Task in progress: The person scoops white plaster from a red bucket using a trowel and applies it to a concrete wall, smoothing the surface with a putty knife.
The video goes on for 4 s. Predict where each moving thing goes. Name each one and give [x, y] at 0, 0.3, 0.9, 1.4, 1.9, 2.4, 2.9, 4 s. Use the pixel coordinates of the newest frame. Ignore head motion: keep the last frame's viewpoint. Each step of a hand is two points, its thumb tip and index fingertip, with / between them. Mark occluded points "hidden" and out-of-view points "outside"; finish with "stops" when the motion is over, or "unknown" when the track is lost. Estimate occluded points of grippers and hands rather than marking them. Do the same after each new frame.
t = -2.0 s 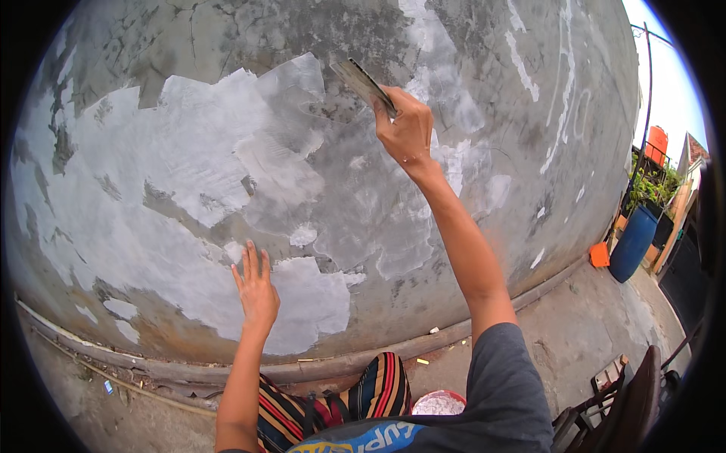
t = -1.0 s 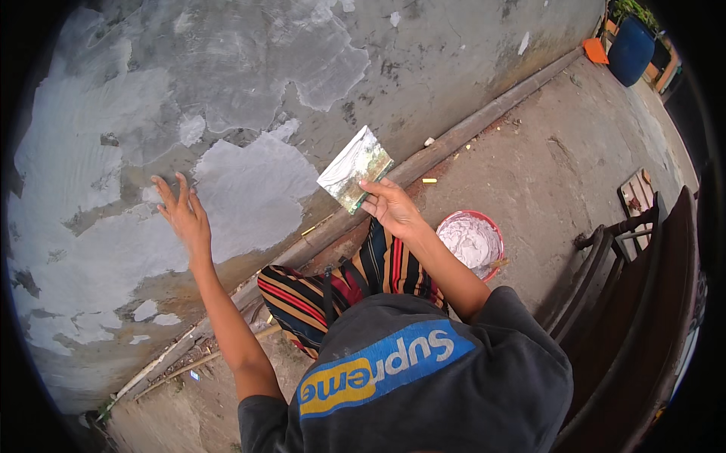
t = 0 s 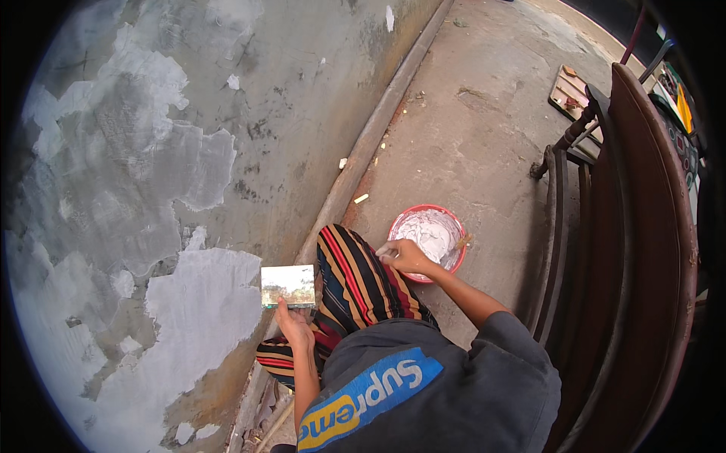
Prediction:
rectangular metal scraper plate: [287, 287] [278, 288] [319, 263] [334, 263] [346, 266] [349, 270] [354, 260] [370, 228]
putty knife with wooden handle: [458, 246] [456, 246] [463, 259] [466, 264] [473, 258] [468, 262] [456, 239] [427, 243]
left hand: [278, 297]/[283, 292] [278, 299]/[277, 293] [310, 269]/[308, 259] [328, 271]/[326, 259] [342, 274]/[337, 260] [345, 277]/[341, 263] [353, 268]/[345, 254] [373, 242]/[372, 235]
right hand: [382, 262]/[378, 252] [457, 249]/[456, 232] [466, 262]/[467, 259] [471, 267]/[474, 276] [478, 262]/[480, 259] [483, 267]/[470, 260] [465, 243]/[464, 248] [440, 248]/[431, 247]

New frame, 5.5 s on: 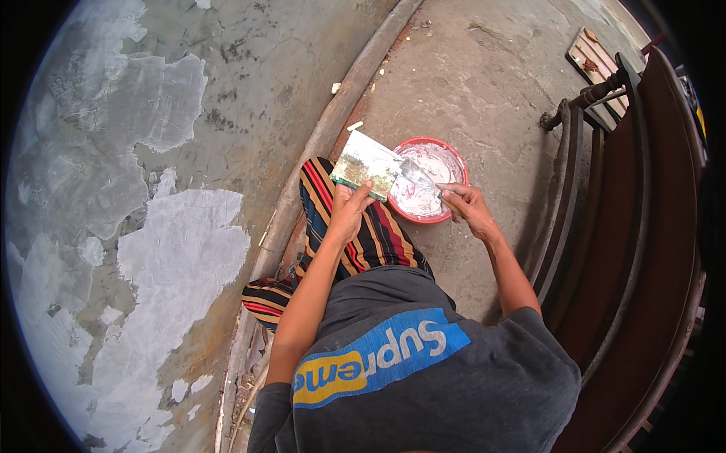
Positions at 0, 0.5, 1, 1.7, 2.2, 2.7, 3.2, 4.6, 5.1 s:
rectangular metal scraper plate: [366, 165] [365, 170] [372, 175] [386, 178] [378, 176] [361, 167] [336, 161] [382, 215] [373, 199]
putty knife with wooden handle: [431, 185] [426, 187] [422, 191] [440, 146] [446, 188] [436, 174] [429, 190] [424, 183] [444, 178]
left hand: [372, 181]/[371, 169] [367, 185]/[366, 176] [372, 190]/[370, 181] [385, 187]/[380, 170] [370, 180]/[363, 161] [358, 171]/[382, 163] [355, 166]/[361, 166] [381, 210]/[382, 228] [379, 204]/[381, 220]
right hand: [444, 192]/[435, 188] [436, 193]/[430, 190] [430, 195]/[423, 191] [455, 165]/[447, 151] [449, 208]/[449, 196] [452, 190]/[444, 180] [447, 203]/[431, 196] [443, 191]/[440, 177] [461, 187]/[458, 173]

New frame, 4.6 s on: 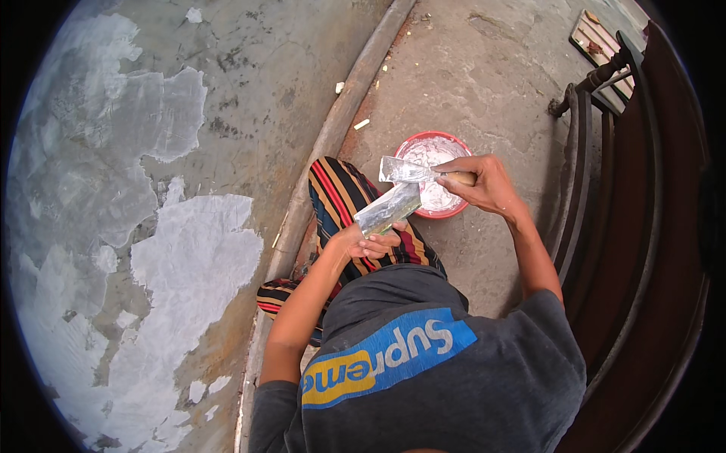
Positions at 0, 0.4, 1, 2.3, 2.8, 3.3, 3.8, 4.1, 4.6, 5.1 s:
rectangular metal scraper plate: [388, 208] [379, 193] [380, 200] [374, 198] [376, 201] [369, 199] [369, 195] [387, 192] [361, 164] [379, 161]
putty knife with wooden handle: [428, 173] [449, 168] [436, 171] [418, 170] [420, 173] [426, 164] [420, 156] [427, 153] [437, 173] [445, 173]
left hand: [387, 204]/[389, 221] [385, 198]/[387, 214] [387, 202]/[386, 221] [383, 204]/[384, 216] [385, 210]/[383, 219] [380, 206]/[379, 217] [379, 202]/[379, 215] [379, 186]/[385, 194] [368, 172]/[355, 157] [382, 172]/[361, 153]
right hand: [447, 181]/[444, 167] [466, 176]/[462, 161] [455, 177]/[448, 164] [433, 181]/[428, 165] [438, 178]/[434, 166] [439, 175]/[435, 162] [435, 165]/[434, 154] [445, 159]/[432, 156] [447, 186]/[442, 169] [451, 186]/[449, 169]

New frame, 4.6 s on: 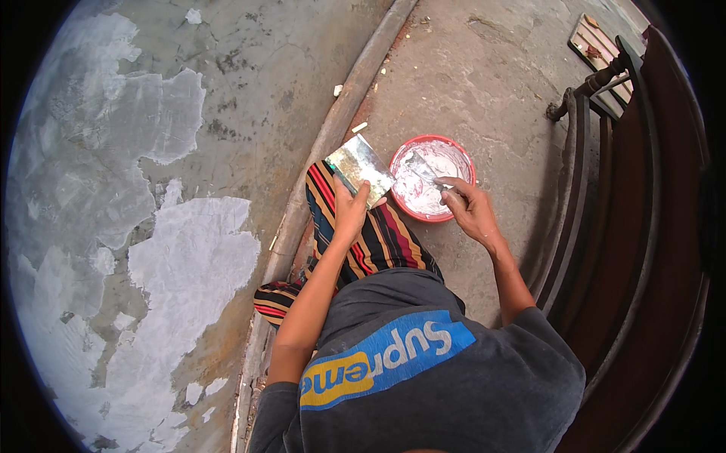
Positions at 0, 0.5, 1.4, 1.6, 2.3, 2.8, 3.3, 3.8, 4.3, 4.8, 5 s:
rectangular metal scraper plate: [360, 171] [378, 169] [387, 178] [387, 181] [367, 192] [379, 192] [383, 195] [409, 186] [414, 182] [406, 185] [409, 187]
putty knife with wooden handle: [436, 181] [443, 181] [423, 174] [430, 167] [483, 175] [457, 187] [459, 188] [450, 186] [441, 191] stops
left hand: [367, 180]/[353, 164] [381, 180]/[359, 160] [389, 192]/[357, 170] [387, 193]/[357, 170] [368, 201]/[349, 184] [377, 199]/[365, 181] [378, 201]/[370, 184] [403, 196]/[403, 183] [407, 195]/[404, 177] [405, 187]/[403, 174] [408, 190]/[408, 178]
right hand: [445, 194]/[441, 177] [449, 194]/[447, 177] [431, 185]/[424, 173] [439, 184]/[432, 172] [474, 199]/[481, 182] [462, 203]/[462, 190] [460, 196]/[460, 182] [457, 196]/[453, 187] [449, 200]/[444, 190] [460, 216]/[454, 197] [457, 212]/[449, 193]

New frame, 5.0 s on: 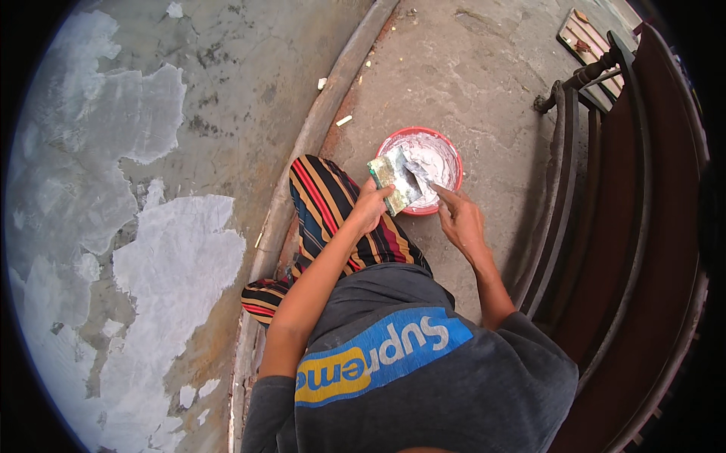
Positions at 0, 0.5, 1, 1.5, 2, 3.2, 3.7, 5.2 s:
rectangular metal scraper plate: [395, 180] [392, 180] [397, 186] [398, 189] [397, 188] [388, 174] [395, 180] [281, 217]
putty knife with wooden handle: [429, 183] [429, 185] [429, 176] [428, 171] [425, 177] [417, 188] [425, 177] [456, 180]
left hand: [394, 183]/[393, 171] [392, 184]/[388, 170] [396, 190]/[392, 175] [396, 193]/[393, 176] [395, 193]/[393, 176] [388, 193]/[388, 187] [390, 189]/[391, 190] [269, 226]/[270, 214]
right hand: [444, 204]/[436, 185] [442, 207]/[434, 186] [439, 200]/[432, 179] [441, 194]/[433, 174] [436, 198]/[429, 178] [425, 210]/[421, 190] [430, 191]/[428, 171] [460, 186]/[462, 177]

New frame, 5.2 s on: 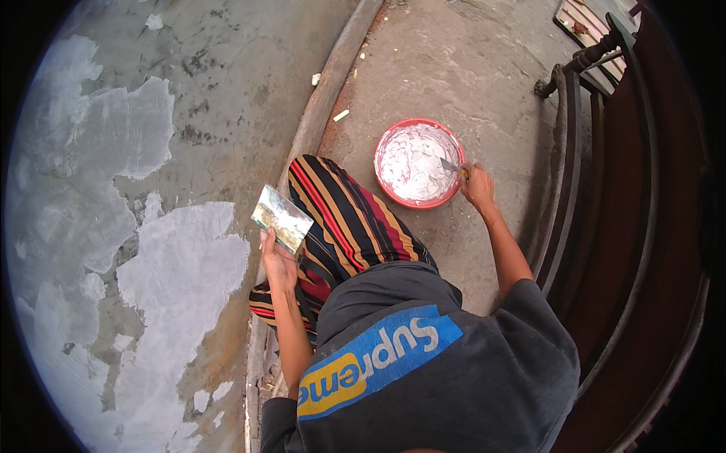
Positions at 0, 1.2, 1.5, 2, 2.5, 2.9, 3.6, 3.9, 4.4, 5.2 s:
rectangular metal scraper plate: [281, 219] [299, 227] [305, 227] [318, 205] [379, 166] [392, 158] [374, 149] [366, 157] [358, 155] [343, 163]
putty knife with wooden handle: [458, 170] [435, 158] [431, 156] [428, 160] [441, 166] [431, 159] [438, 172] [439, 153] [423, 158] [444, 182]
left hand: [270, 229]/[271, 217] [286, 237]/[287, 225] [292, 236]/[292, 226] [312, 215]/[303, 199] [364, 168]/[368, 150] [374, 160]/[384, 145] [356, 151]/[364, 130] [351, 158]/[350, 137] [346, 161]/[336, 143] [336, 176]/[327, 161]
right hand: [463, 176]/[464, 167] [435, 159]/[437, 156] [430, 156]/[429, 161] [430, 166]/[426, 166] [452, 170]/[445, 167] [446, 172]/[440, 158] [456, 183]/[450, 171] [454, 169]/[447, 155] [441, 172]/[432, 159] [448, 189]/[447, 183]

